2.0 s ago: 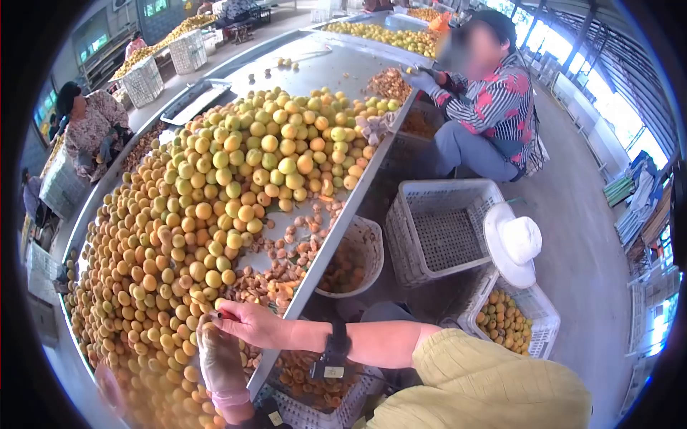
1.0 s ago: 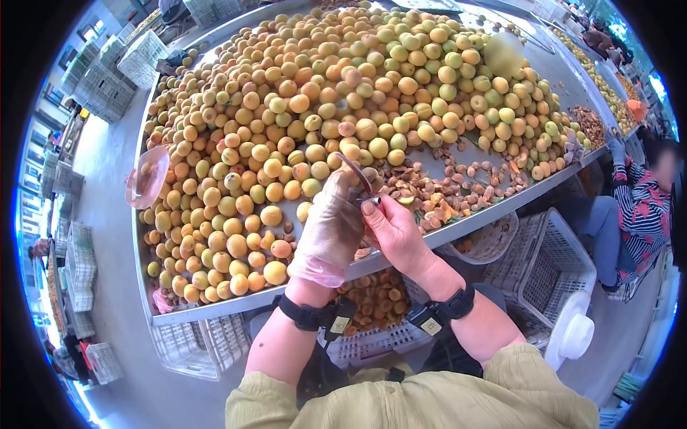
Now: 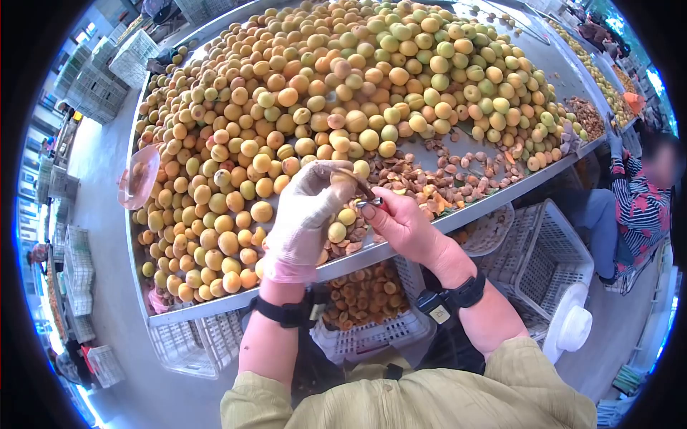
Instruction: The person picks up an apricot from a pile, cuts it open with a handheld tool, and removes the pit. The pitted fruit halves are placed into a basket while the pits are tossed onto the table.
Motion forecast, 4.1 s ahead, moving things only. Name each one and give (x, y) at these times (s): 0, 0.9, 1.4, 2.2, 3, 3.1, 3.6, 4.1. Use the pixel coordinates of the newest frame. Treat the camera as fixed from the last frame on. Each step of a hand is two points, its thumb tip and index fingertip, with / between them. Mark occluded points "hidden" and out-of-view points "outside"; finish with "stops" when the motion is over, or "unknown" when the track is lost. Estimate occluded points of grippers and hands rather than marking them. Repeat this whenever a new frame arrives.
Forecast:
red-handled curved knife: (371, 199) (373, 203) (374, 208) (399, 176) (389, 181) (386, 183) (408, 163) (423, 164)
yellow-orange apricot: (342, 179) (335, 182) (326, 190) (376, 186) (377, 209) (375, 211) (365, 195) (356, 199)
left hand: (346, 186)/(347, 167) (332, 180)/(336, 170) (338, 197)/(324, 177) (380, 200)/(368, 172) (386, 223)/(380, 205) (383, 225)/(379, 206) (337, 182)/(359, 181) (349, 180)/(370, 190)
right hand: (362, 209)/(364, 210) (361, 211)/(367, 218) (363, 218)/(375, 220) (384, 189)/(385, 185) (385, 190)/(376, 202) (383, 191)/(376, 205) (389, 187)/(374, 172) (391, 171)/(389, 176)

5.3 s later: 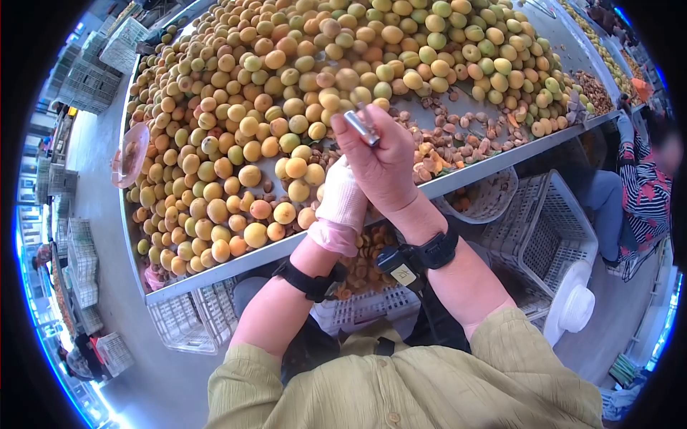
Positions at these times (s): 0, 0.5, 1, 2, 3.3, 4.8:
red-handled curved knife: (362, 128) (427, 88) (437, 97) (424, 97) (423, 91) (395, 109)
left hand: (371, 154)/(374, 154) (356, 143)/(364, 167) (355, 145)/(370, 158) (351, 142)/(368, 156) (363, 145)/(366, 169) (359, 139)/(386, 153)
right hand: (338, 118)/(356, 134) (405, 76)/(398, 115) (421, 84)/(405, 112) (392, 89)/(388, 121) (408, 79)/(400, 119) (382, 94)/(370, 114)

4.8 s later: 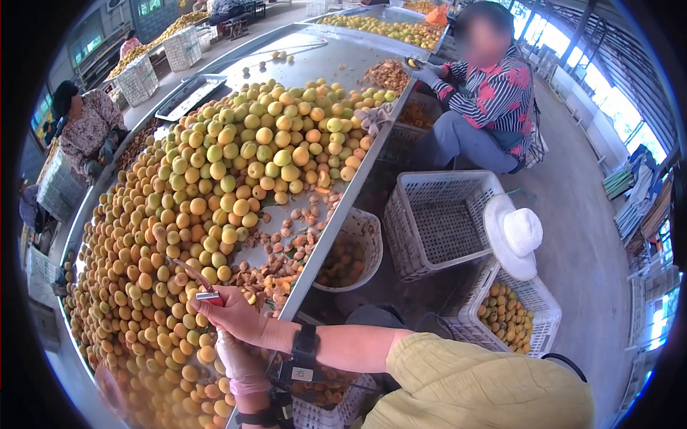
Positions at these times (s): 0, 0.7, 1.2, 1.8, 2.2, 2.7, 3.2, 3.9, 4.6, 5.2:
red-handled curved knife: (209, 296) (209, 309) (207, 307) (229, 250) (228, 261) (211, 305) (245, 254) (224, 266) (230, 246) (226, 252)
yellow-orange apricot: hidden hidden hidden (217, 316) (231, 319) hidden hidden hidden (224, 325) (218, 329)
left hand: (217, 318)/(241, 311) (195, 321)/(217, 323) (198, 322)/(212, 311) (214, 316)/(218, 302) (223, 314)/(235, 304) (236, 315)/(238, 306) (229, 315)/(238, 312) (217, 314)/(231, 316) (246, 320)/(231, 312) (202, 323)/(212, 310)
right hand: (194, 297)/(201, 309) (204, 317)/(207, 316) (209, 322)/(198, 310) (216, 258)/(224, 277) (213, 262)/(224, 286) (194, 317)/(207, 310) (227, 254)/(231, 273) (207, 266)/(219, 290) (217, 248)/(230, 276) (209, 266)/(216, 276)

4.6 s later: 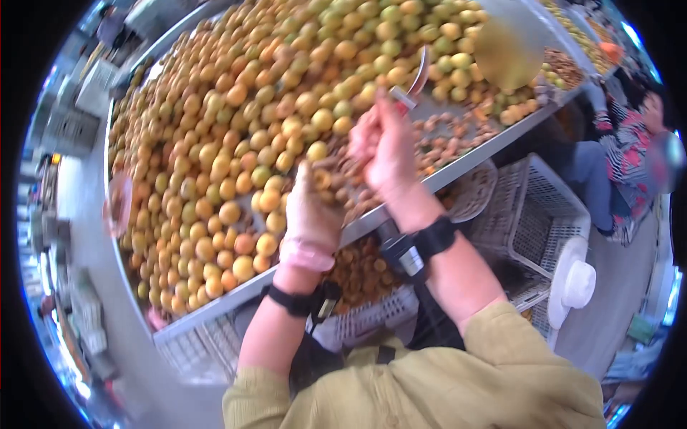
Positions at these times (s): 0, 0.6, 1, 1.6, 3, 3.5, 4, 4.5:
red-handled curved knife: (404, 99) (394, 101) (431, 114) (458, 106) (456, 101) (387, 134) (355, 167) (353, 170)
yellow-orange apricot: hidden hidden hidden hidden hidden (315, 163) (292, 153) (289, 157)
left hand: (354, 187)/(339, 168) (294, 163)/(316, 156) (328, 179)/(340, 170) (330, 184)/(332, 194) (279, 200)/(260, 188) (318, 168)/(308, 146) (291, 153)/(298, 137) (297, 168)/(290, 141)
right hand: (384, 90)/(380, 129) (361, 104)/(357, 120) (414, 99)/(395, 113) (441, 85)/(420, 100) (433, 89)/(424, 103) (389, 137)/(382, 147) (344, 178)/(362, 184) (338, 184)/(357, 188)

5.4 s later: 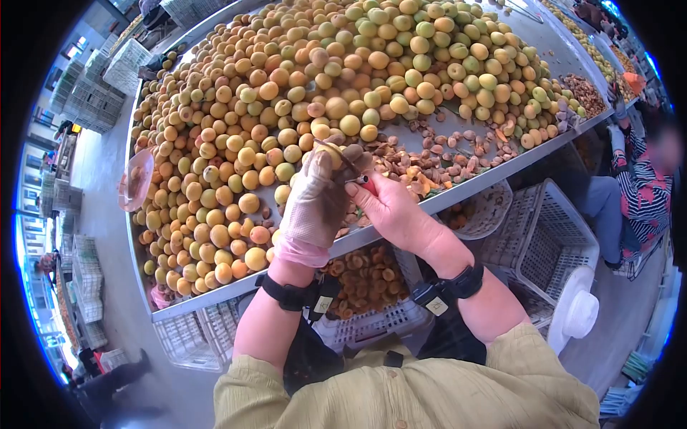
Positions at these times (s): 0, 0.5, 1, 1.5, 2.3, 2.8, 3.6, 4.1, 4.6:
red-handled curved knife: (360, 177) (367, 170) (372, 171) (369, 170) (385, 148) (378, 152) (385, 154) (393, 171) (391, 161)
yellow-orange apricot: (328, 157) (342, 149) (331, 147) (342, 149) (333, 153) hidden hidden (380, 201) (367, 190)
left hand: (321, 155)/(339, 140) (335, 150)/(347, 134) (321, 146)/(334, 134) (344, 150)/(343, 137) (316, 154)/(336, 147) (375, 171)/(373, 165) (381, 186)/(369, 164) (395, 214)/(380, 186) (375, 204)/(363, 169)
right hand: (349, 187)/(352, 179) (358, 180)/(366, 185) (364, 183)/(371, 186) (361, 184)/(371, 187) (372, 154)/(380, 164) (372, 159)/(382, 172) (380, 159)/(373, 173) (388, 174)/(379, 196) (381, 167)/(374, 177)

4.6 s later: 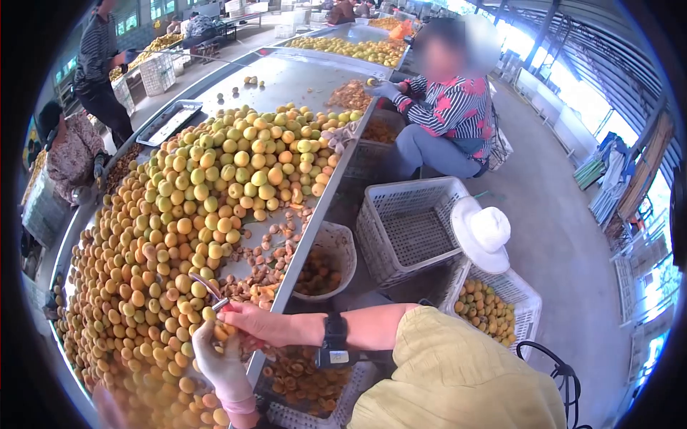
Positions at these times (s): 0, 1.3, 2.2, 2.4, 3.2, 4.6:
red-handled curved knife: (221, 305) (238, 253) (219, 273) (207, 280) (202, 298) (214, 294)
yellow-orange apricot: (223, 331) (206, 332) (229, 332) (231, 332) (217, 331) hidden
left hand: (235, 335)/(211, 322) (184, 325)/(209, 322) (204, 315)/(228, 325) (208, 315)/(229, 325) (189, 323)/(216, 321) (221, 364)/(212, 357)
right hand: (217, 314)/(222, 321) (227, 253)/(233, 272) (204, 274)/(219, 298) (192, 288)/(207, 305) (196, 304)/(206, 302) (215, 298)/(221, 294)

